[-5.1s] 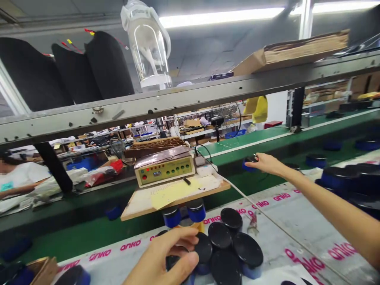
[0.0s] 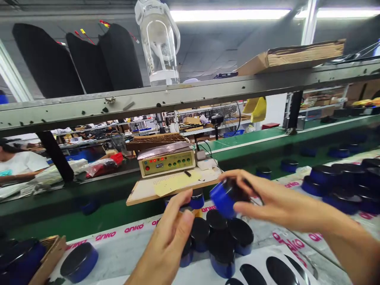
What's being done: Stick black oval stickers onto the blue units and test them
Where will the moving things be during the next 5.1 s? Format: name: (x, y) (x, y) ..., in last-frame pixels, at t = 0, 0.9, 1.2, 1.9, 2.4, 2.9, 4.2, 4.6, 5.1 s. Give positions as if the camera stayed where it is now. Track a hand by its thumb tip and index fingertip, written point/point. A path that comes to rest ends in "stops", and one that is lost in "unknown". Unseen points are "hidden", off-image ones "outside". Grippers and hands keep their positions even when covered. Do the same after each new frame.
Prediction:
blue round unit with black top: (227, 198) (190, 222) (190, 223) (188, 215) (182, 212) (185, 211) (186, 227) (194, 222) (194, 227)
black test cable with plug: (217, 166) (206, 180) (211, 178) (207, 178) (204, 178) stops
left hand: (188, 211)/(195, 196) (173, 198)/(189, 196) (187, 212)/(187, 201) (200, 224)/(212, 227) (182, 220)/(196, 226) (183, 222)/(192, 223) (196, 231)/(191, 207) (188, 235)/(187, 201) (181, 233)/(188, 211)
right hand: (239, 204)/(233, 189) (208, 217)/(228, 244) (211, 224)/(228, 243) (201, 216)/(199, 224) (199, 216)/(198, 227) (196, 215)/(194, 222) (198, 233)/(188, 206) (199, 238)/(188, 194) (199, 249)/(186, 207)

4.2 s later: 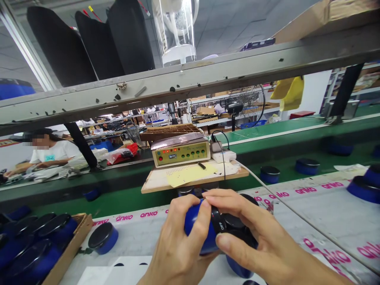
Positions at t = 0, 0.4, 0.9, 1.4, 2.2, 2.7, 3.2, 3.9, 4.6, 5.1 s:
blue round unit with black top: (205, 227) (214, 221) (214, 226) (211, 224) (202, 215) (210, 223) (203, 214) (209, 214) (172, 211) outside
black test cable with plug: (224, 170) (225, 170) (222, 172) (220, 172) (224, 174) (225, 175) (224, 171) (224, 172) (218, 180) (241, 186)
left hand: (216, 231)/(211, 205) (207, 234)/(206, 198) (199, 232)/(207, 209) (195, 227)/(202, 206) (209, 226)/(196, 187) (213, 234)/(202, 197) (207, 222)/(197, 191) (207, 217)/(201, 192) (186, 212)/(173, 187) outside/(225, 259)
right hand: (220, 235)/(208, 204) (220, 240)/(205, 189) (219, 251)/(203, 203) (216, 243)/(202, 200) (236, 219)/(222, 215) (242, 212)/(250, 224) (219, 219)/(206, 182) (222, 210)/(207, 182) (237, 223)/(246, 244) (288, 135)/(289, 143)

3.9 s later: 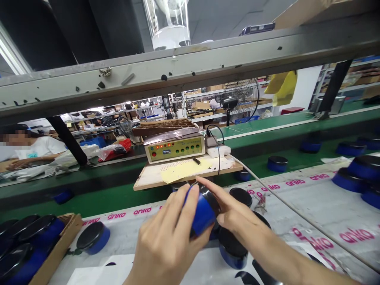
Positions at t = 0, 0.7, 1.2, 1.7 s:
blue round unit with black top: (203, 211) (163, 211) (217, 280) (219, 279)
black test cable with plug: (219, 166) (212, 176) (236, 180) (227, 167)
left hand: (201, 214)/(195, 188) (178, 211)/(164, 184) outside/(219, 252) outside/(229, 266)
right hand: (217, 207)/(201, 177) (232, 221)/(242, 241) (284, 127)/(285, 136) (232, 160)/(232, 159)

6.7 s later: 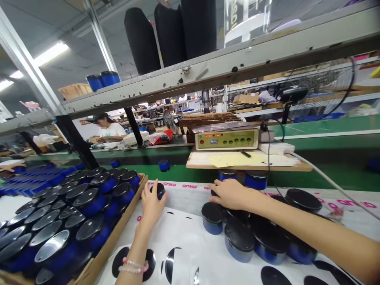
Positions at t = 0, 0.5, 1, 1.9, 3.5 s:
blue round unit with black top: (217, 192) (195, 196) (194, 197) (193, 199) (175, 192)
left hand: (165, 190)/(162, 179) (170, 191)/(165, 181) (170, 191)/(164, 181) (171, 192)/(165, 181) (213, 229)/(215, 203)
right hand: (211, 198)/(210, 189) (188, 201)/(187, 197) (199, 201)/(186, 194) (197, 204)/(183, 199) (241, 214)/(225, 198)

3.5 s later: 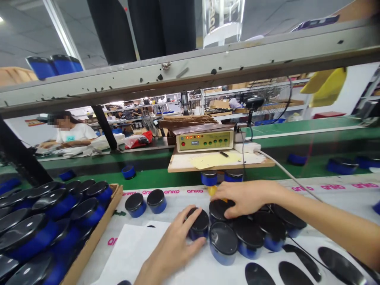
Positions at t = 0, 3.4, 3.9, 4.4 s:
blue round unit with black top: (198, 224) (196, 211) stops
right hand: (225, 215)/(209, 201) outside outside (355, 195)/(340, 181)

